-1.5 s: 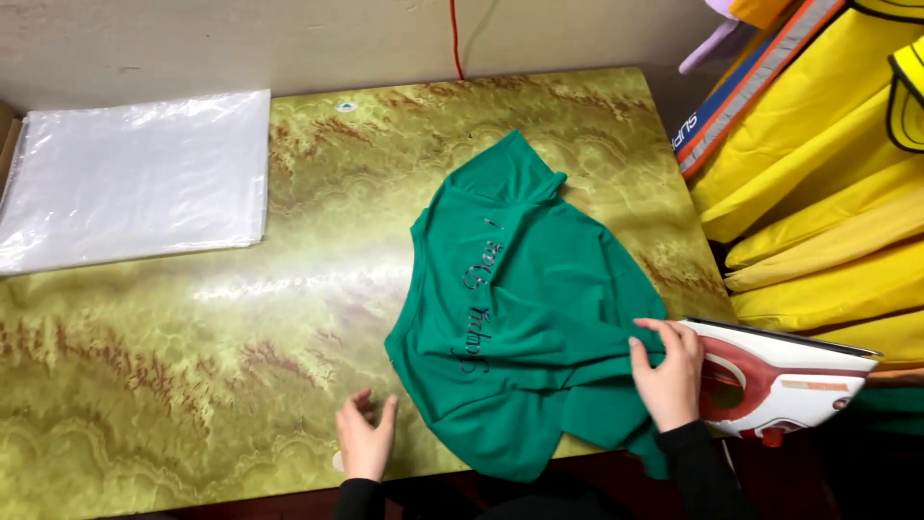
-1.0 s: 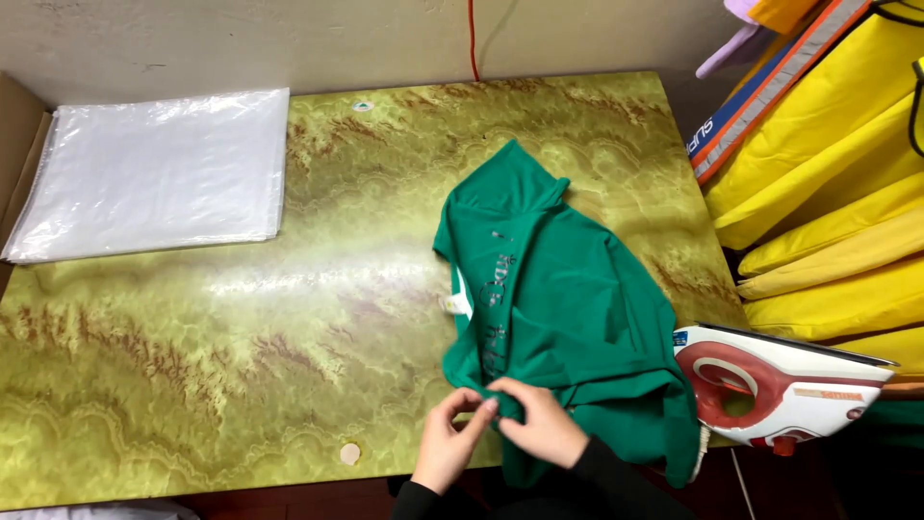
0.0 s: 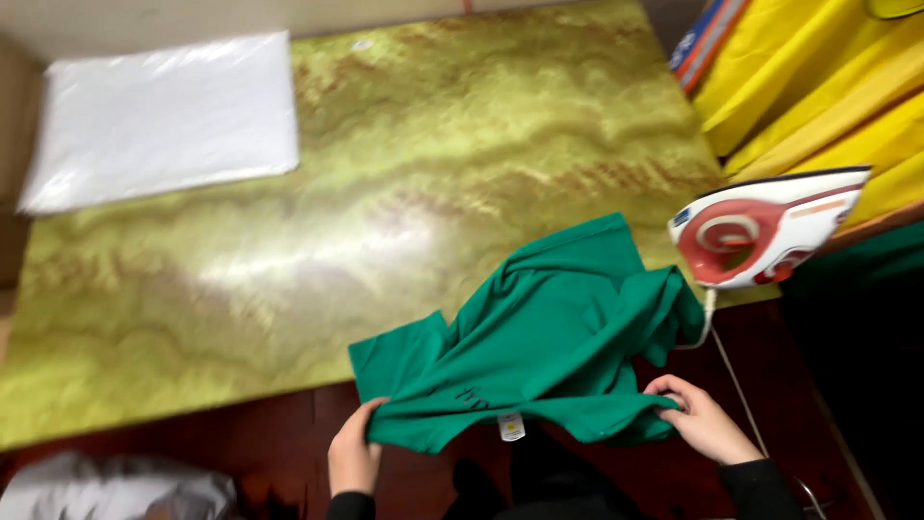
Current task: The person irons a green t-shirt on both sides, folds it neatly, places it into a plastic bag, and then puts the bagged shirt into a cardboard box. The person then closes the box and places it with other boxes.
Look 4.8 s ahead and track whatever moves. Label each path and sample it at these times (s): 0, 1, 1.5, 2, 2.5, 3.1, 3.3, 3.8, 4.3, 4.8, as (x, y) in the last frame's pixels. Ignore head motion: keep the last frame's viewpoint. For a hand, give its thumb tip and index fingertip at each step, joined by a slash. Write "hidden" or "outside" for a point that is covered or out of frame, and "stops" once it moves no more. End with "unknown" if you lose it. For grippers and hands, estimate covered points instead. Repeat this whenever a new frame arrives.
green t-shirt: (534, 347) (441, 350) (462, 219) (463, 200) (464, 209) (470, 190) (469, 186) (474, 184) (474, 184) (475, 208)
left hand: (370, 447)/(385, 401) (164, 330)/(170, 307) (307, 149)/(302, 152) (312, 163)/(308, 183) (289, 213)/(287, 226) (323, 170)/(306, 170) (382, 176)/(372, 161) (404, 170)/(374, 145) (406, 171)/(371, 150) (428, 171)/(404, 152)
right hand: (659, 414)/(645, 401) (693, 216)/(692, 194) (577, 107)/(580, 102) (568, 128)/(574, 123) (645, 134)/(659, 127) (593, 160)/(603, 149) (553, 169)/(557, 156) (514, 157)/(526, 137) (587, 148)/(603, 127) (617, 132)/(639, 130)

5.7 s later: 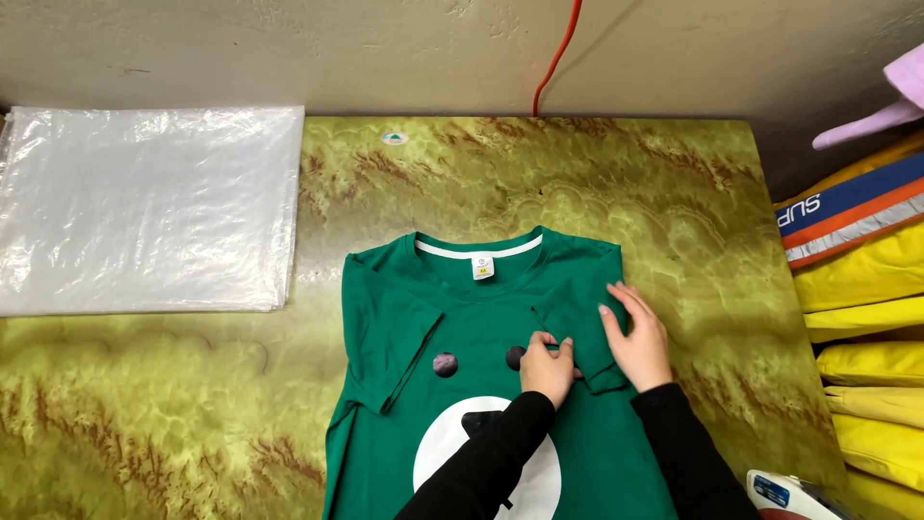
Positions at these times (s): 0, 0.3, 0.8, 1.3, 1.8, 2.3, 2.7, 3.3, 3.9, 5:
green t-shirt: (484, 376) (481, 369) (488, 382) (492, 386) (497, 496) (507, 506) (504, 487) (504, 487) (504, 487) (505, 444)
left hand: (567, 340)/(558, 345) (567, 345)/(557, 345) (393, 306)/(385, 302) (361, 265)/(359, 258) outside (367, 422)/(353, 434) (435, 394)/(413, 363) (396, 419)/(355, 384) (384, 492)/(342, 451) (326, 502)/(342, 484)
right hand: (602, 309)/(606, 287) (582, 280)/(604, 248) (615, 378)/(639, 315) (633, 271)/(635, 253) outside (637, 402)/(648, 403) (575, 374)/(597, 351) (628, 385)/(648, 353) (641, 471)/(656, 424) (690, 485)/(661, 450)

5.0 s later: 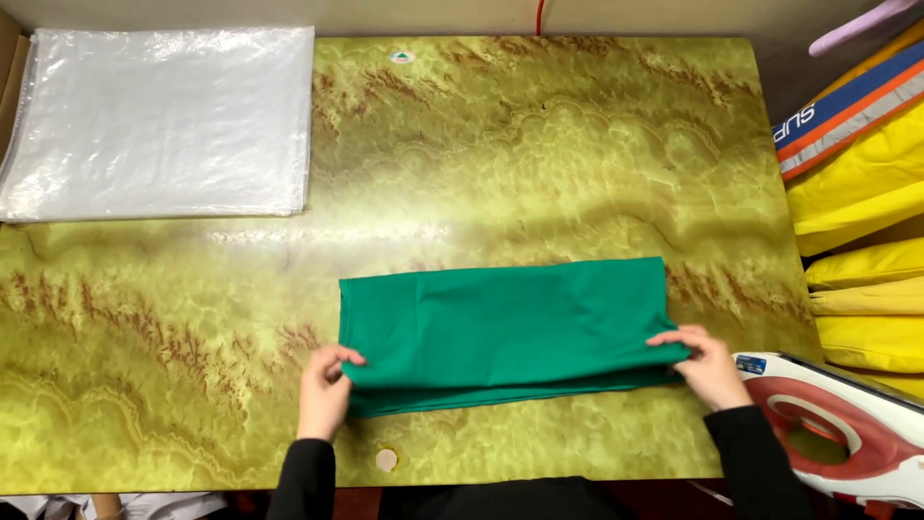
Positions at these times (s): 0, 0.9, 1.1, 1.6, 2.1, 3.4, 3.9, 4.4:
green t-shirt: (508, 335) (506, 339) (508, 340) (511, 342) (509, 340) (531, 281) (563, 286) (570, 286)
left hand: (348, 380)/(361, 364) (386, 375)/(380, 372) (391, 382)/(382, 374) (374, 370)/(365, 324) (506, 327)/(479, 274) (472, 408)/(469, 375) (488, 435)/(497, 393) (467, 412)/(490, 387)
right hand: (677, 370)/(652, 339) (659, 345)/(676, 325) (653, 355)/(676, 329) (656, 341)/(669, 322) (527, 302)/(533, 261) (618, 218)/(654, 184) (516, 460)/(515, 416) (566, 419)/(552, 404)

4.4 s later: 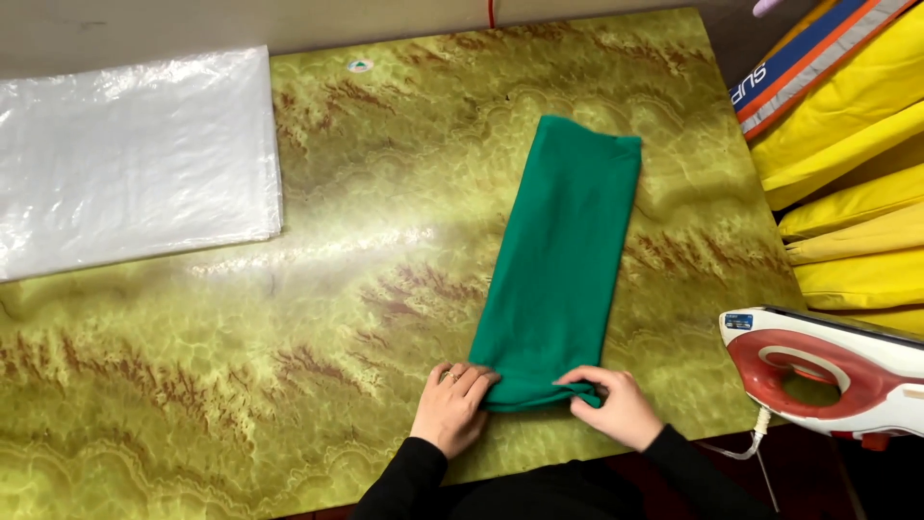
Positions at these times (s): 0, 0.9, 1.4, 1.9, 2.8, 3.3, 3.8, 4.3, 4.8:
green t-shirt: (560, 267) (588, 295) (580, 301) (539, 316) (530, 323) (523, 280) (520, 269) stops
clear plastic bag: hidden hidden hidden hidden hidden hidden (123, 150) (126, 152) (268, 259)
left hand: (477, 406)/(496, 378) (536, 259)/(528, 248) (530, 322)/(506, 320) (546, 326)/(509, 277) (541, 390)/(494, 311) (311, 268)/(256, 250) (281, 219)/(279, 232) (252, 198)/(246, 210) (356, 374)/(358, 370)
right hand: (575, 398)/(559, 385) (647, 250)/(654, 232) (620, 252)/(632, 240) (540, 289)/(538, 254) (519, 331)/(512, 289) (508, 284)/(511, 243) (502, 276)/(508, 231) stops

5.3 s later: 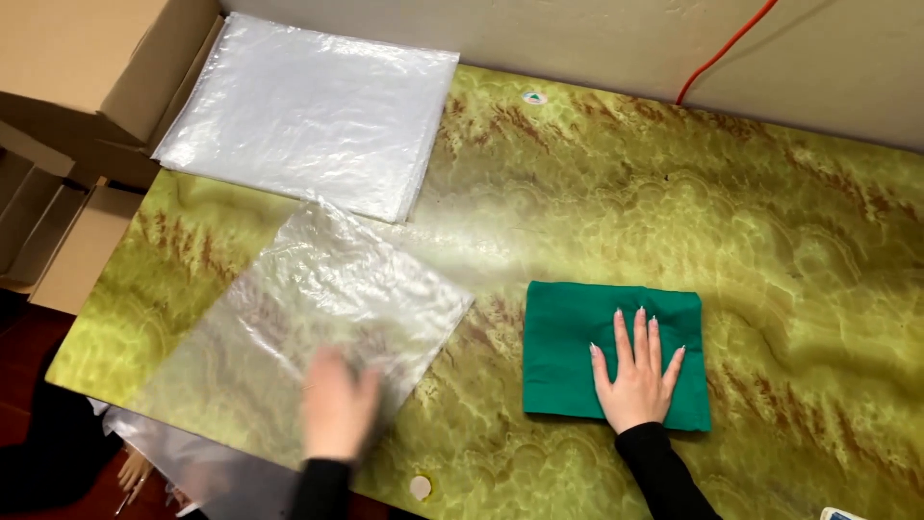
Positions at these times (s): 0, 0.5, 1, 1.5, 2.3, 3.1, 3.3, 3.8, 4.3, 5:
green t-shirt: (614, 354) (668, 357) (665, 359) (665, 359) (665, 359) (665, 359) (665, 359) (652, 356) (639, 477) (610, 491)
clear plastic bag: (296, 347) (350, 349) (355, 327) (315, 331) (320, 348) (341, 348) (340, 344) (354, 356) (373, 345) (376, 343)
left hand: (374, 364)/(361, 365) (475, 446)/(481, 410) (441, 447)/(448, 433) (408, 454)/(421, 457) (323, 486)/(330, 493) (347, 458)/(352, 465) (347, 461)/(353, 465) (429, 507)/(426, 492) (507, 458)/(492, 429) (495, 462)/(500, 441)
right hand: (593, 351)/(618, 313) (648, 349)/(687, 319) (473, 450)/(462, 438) (426, 455)/(432, 447) (529, 339)/(528, 332) (533, 344)/(524, 340) (542, 318)/(535, 313) (591, 319)/(628, 261) (644, 423)/(689, 386) (642, 440)/(654, 400)

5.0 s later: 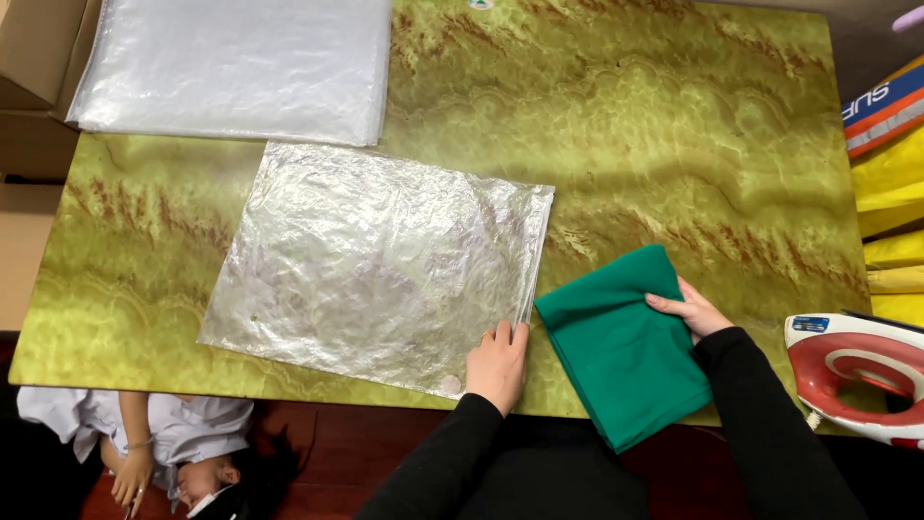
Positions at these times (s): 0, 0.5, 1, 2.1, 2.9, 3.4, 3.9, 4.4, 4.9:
green t-shirt: (625, 347) (567, 350) (495, 305) (259, 262) (251, 253) (258, 253) (256, 254) (238, 268) (250, 271)
clear plastic bag: (383, 267) (376, 267) (376, 264) (347, 299) (357, 277) (356, 278) (353, 278) (355, 297) (360, 314)
left hand: (516, 356)/(517, 336) (513, 347)/(520, 332) (476, 385)/(472, 356) (446, 439)/(442, 428) (512, 323)/(492, 319) (538, 237)/(536, 245) (482, 343)/(469, 346) (403, 469)/(391, 487) (321, 415)/(287, 377)
right hand: (642, 302)/(645, 269) (546, 291)/(538, 273) (529, 274)/(515, 256) (321, 270)/(356, 242) (554, 224)/(550, 231) (545, 235)/(545, 245) (546, 238)/(550, 242) (545, 249)/(561, 264) (465, 221)/(444, 195)

